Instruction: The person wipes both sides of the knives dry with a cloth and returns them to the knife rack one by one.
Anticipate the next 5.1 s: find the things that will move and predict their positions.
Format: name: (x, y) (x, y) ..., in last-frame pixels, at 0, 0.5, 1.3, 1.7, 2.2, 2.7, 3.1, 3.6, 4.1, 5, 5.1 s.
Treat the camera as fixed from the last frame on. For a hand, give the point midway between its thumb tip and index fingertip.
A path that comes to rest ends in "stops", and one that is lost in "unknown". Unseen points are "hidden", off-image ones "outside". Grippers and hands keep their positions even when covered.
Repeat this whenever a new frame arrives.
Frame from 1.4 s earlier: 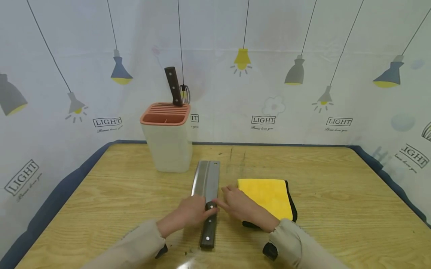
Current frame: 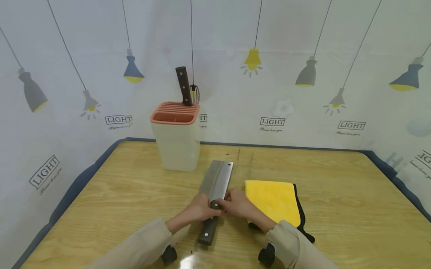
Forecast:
steel cleaver with dark handle: (216, 195) (216, 193) (222, 189) (229, 179) (235, 172) (238, 179) (238, 181) (236, 182) (228, 182) (225, 179) (225, 179)
left hand: (216, 209) (223, 205) (234, 201) (239, 196) (243, 194) (244, 198) (243, 200) (240, 202) (232, 201) (230, 198) (230, 198)
right hand: (220, 198) (220, 196) (227, 190) (232, 183) (236, 174) (240, 175) (240, 177) (241, 182) (255, 203) (266, 201) (266, 199)

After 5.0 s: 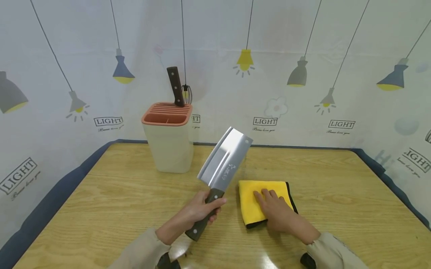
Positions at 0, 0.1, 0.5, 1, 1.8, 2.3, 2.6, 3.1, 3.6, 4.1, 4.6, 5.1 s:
steel cleaver with dark handle: (219, 180) (219, 180) (220, 180) (219, 180) (221, 181) (226, 182) (226, 182) (227, 183) (227, 183) (227, 185) (226, 187) (227, 189)
yellow cloth with black trim: (267, 202) (267, 201) (266, 197) (265, 191) (273, 174) (251, 186) (248, 190) (249, 189) (254, 183) (267, 175) (278, 168) (281, 169)
left hand: (224, 199) (224, 199) (224, 198) (223, 198) (225, 200) (228, 202) (226, 204) (226, 207) (226, 206) (226, 208) (223, 211) (223, 212)
right hand: (260, 201) (260, 199) (260, 196) (264, 191) (265, 166) (237, 178) (231, 185) (234, 186) (239, 180) (253, 168) (262, 166) (264, 163)

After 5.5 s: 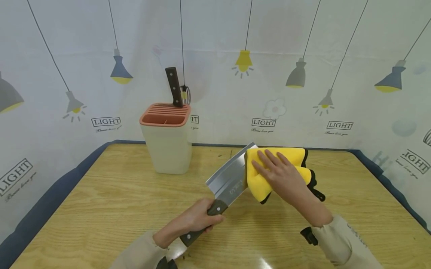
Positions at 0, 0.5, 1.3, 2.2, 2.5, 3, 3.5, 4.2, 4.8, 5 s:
yellow cloth with black trim: (277, 172) (267, 177) (251, 186) (248, 187) (252, 183) (259, 179) (267, 175) (275, 170) (283, 166) (284, 166)
right hand: (260, 165) (250, 172) (235, 184) (235, 188) (238, 183) (246, 177) (253, 171) (260, 166) (268, 160) (268, 160)

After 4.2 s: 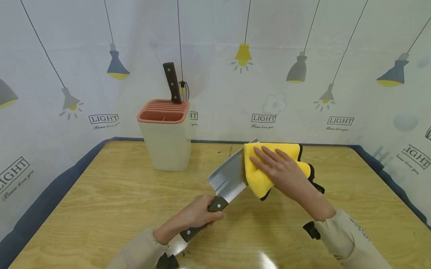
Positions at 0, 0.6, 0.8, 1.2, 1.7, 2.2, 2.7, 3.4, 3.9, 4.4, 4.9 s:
yellow cloth with black trim: (275, 167) (283, 163) (285, 163) (282, 164) (274, 169) (261, 175) (253, 180) (249, 183) (251, 184) (260, 177) (269, 170)
right hand: (260, 163) (268, 157) (268, 157) (265, 158) (257, 164) (246, 169) (241, 176) (236, 183) (239, 184) (247, 175) (255, 165)

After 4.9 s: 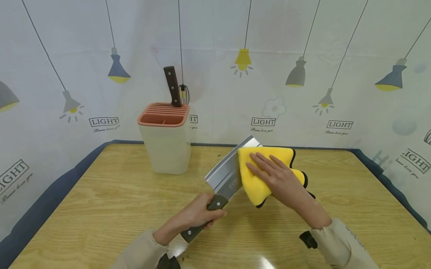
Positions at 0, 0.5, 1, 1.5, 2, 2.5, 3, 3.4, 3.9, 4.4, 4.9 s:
yellow cloth with black trim: (269, 173) (274, 168) (279, 167) (280, 167) (270, 170) (258, 175) (247, 182) (244, 184) (241, 185) (243, 181) (251, 175)
right hand: (255, 168) (259, 168) (264, 166) (263, 163) (255, 165) (244, 172) (235, 181) (231, 185) (229, 185) (231, 181) (240, 172)

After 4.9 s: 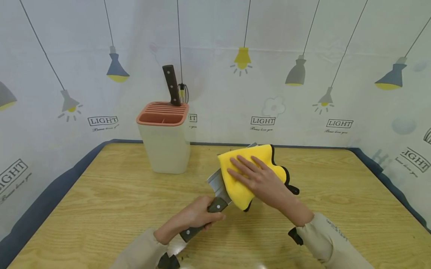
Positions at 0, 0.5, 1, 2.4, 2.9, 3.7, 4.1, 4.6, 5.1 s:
yellow cloth with black trim: (251, 174) (259, 170) (268, 166) (272, 167) (264, 172) (251, 178) (244, 184) stops
right hand: (240, 171) (246, 166) (254, 162) (255, 162) (249, 167) (237, 176) (231, 182) (228, 188) (230, 184)

